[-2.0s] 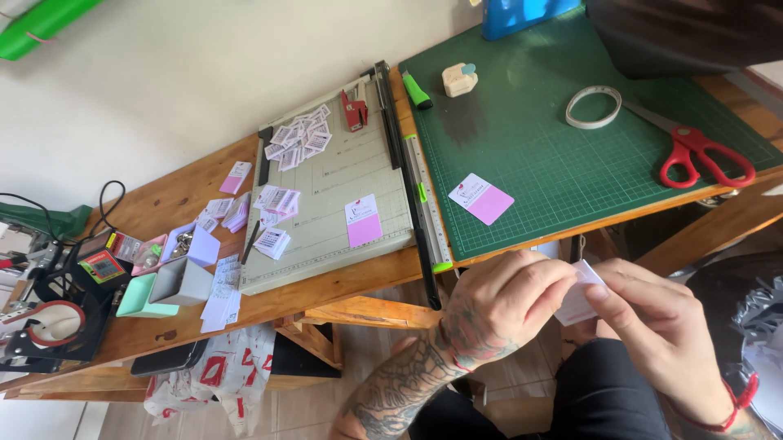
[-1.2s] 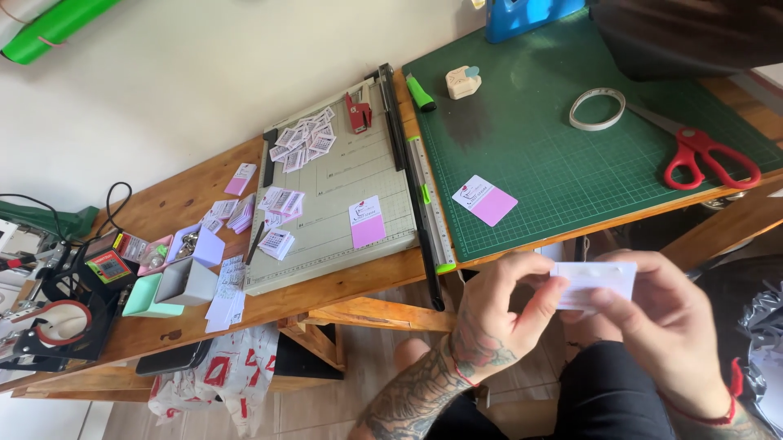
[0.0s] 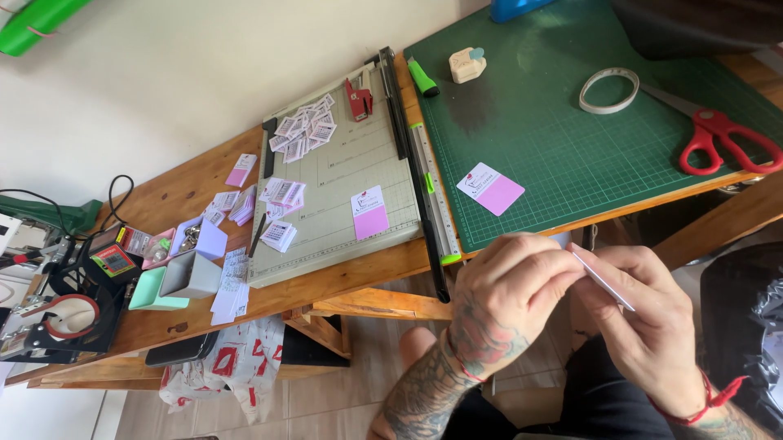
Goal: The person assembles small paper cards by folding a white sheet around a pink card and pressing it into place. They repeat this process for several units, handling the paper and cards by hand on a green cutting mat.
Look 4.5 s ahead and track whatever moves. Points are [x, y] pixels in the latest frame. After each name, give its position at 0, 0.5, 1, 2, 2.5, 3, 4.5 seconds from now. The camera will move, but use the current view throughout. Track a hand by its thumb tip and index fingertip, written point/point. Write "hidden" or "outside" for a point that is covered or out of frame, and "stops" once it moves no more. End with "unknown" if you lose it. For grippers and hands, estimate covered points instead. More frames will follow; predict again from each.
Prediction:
small white calendar pad: [602, 281] [613, 279] [621, 273] outside [587, 279] [503, 287] [637, 206]
right hand: [590, 287]/[578, 250] [591, 292]/[583, 254] [601, 285]/[581, 256] outside [596, 295]/[597, 291] [525, 316]/[516, 300] [656, 217]/[631, 200]

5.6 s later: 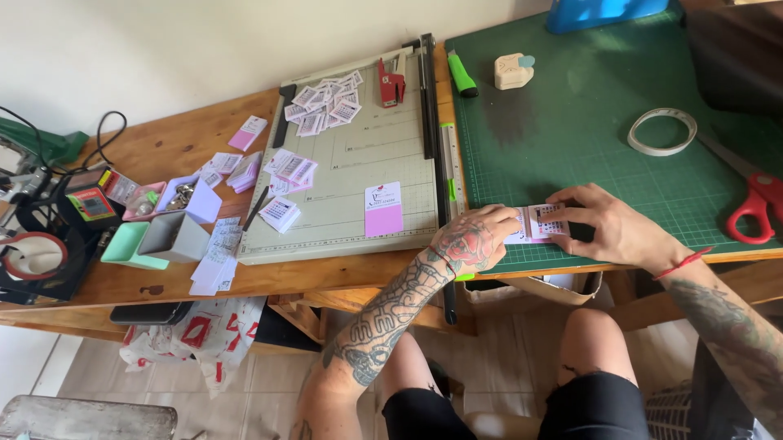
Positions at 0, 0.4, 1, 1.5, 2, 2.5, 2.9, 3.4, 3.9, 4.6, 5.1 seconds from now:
right hand: [556, 243]/[543, 221] [556, 242]/[541, 223] [555, 242]/[540, 225] [553, 242]/[538, 224] [554, 241]/[538, 225] [553, 242]/[537, 225] [553, 241]/[541, 225] [553, 241]/[540, 224] [552, 241]/[539, 224] [579, 228]/[556, 233] [594, 224]/[559, 201]

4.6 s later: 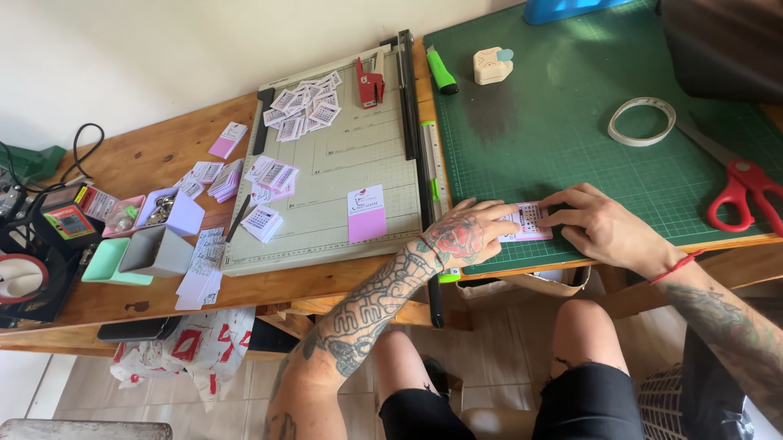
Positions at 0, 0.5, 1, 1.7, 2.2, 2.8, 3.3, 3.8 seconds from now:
small white calendar pad: [532, 221] [533, 220] [533, 221] [532, 219] [535, 255] [513, 239] [486, 231] [406, 246]
pink and white card: [514, 222] [515, 220] [515, 224] [514, 221] [519, 253] [503, 208] [480, 208] [396, 226]
left hand: [496, 241]/[516, 234] [496, 245]/[515, 232] [502, 237]/[522, 218] [501, 248]/[523, 232] [513, 269]/[526, 253] [481, 242]/[485, 213] [466, 225]/[474, 216] [377, 238]/[379, 215]
right hand: [565, 224]/[542, 230] [579, 220]/[543, 198] [564, 227]/[538, 227] [562, 227]/[537, 228] [603, 250]/[584, 245] [517, 230]/[514, 220] [497, 209]/[499, 215] [505, 246]/[493, 220]

